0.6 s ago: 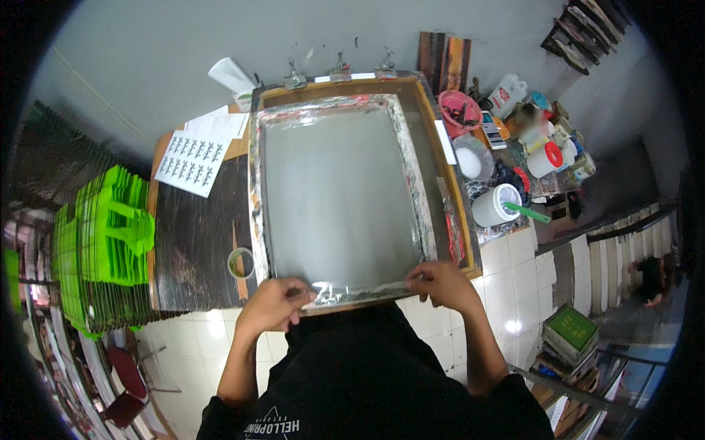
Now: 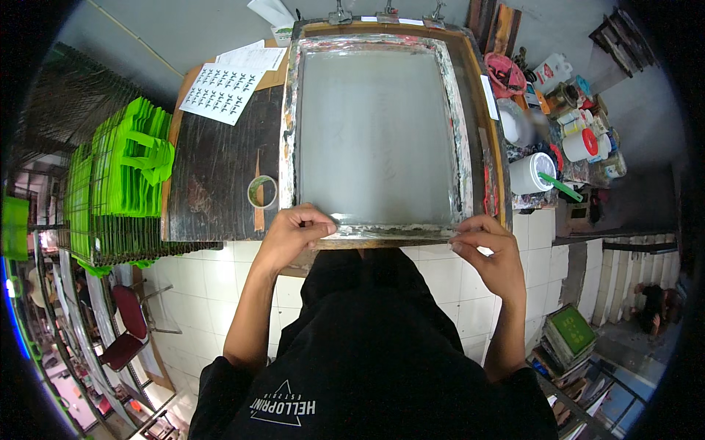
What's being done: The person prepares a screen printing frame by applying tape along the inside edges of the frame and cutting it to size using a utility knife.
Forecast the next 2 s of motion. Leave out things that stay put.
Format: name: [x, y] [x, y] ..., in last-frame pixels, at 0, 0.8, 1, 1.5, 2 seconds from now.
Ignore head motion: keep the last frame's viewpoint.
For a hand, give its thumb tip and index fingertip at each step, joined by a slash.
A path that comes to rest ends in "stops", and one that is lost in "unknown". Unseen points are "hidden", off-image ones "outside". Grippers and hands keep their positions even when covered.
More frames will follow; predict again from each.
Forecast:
strip of clear tape: [393, 230] [384, 223] stops
left hand: [334, 228]/[333, 230] [330, 226]/[322, 218] [329, 228]/[320, 218] [319, 229]/[305, 200] [340, 258]/[353, 231]
right hand: [456, 246]/[454, 238] [437, 229]/[440, 215] [438, 229]/[442, 212] [448, 228]/[454, 203] [419, 251]/[419, 229]

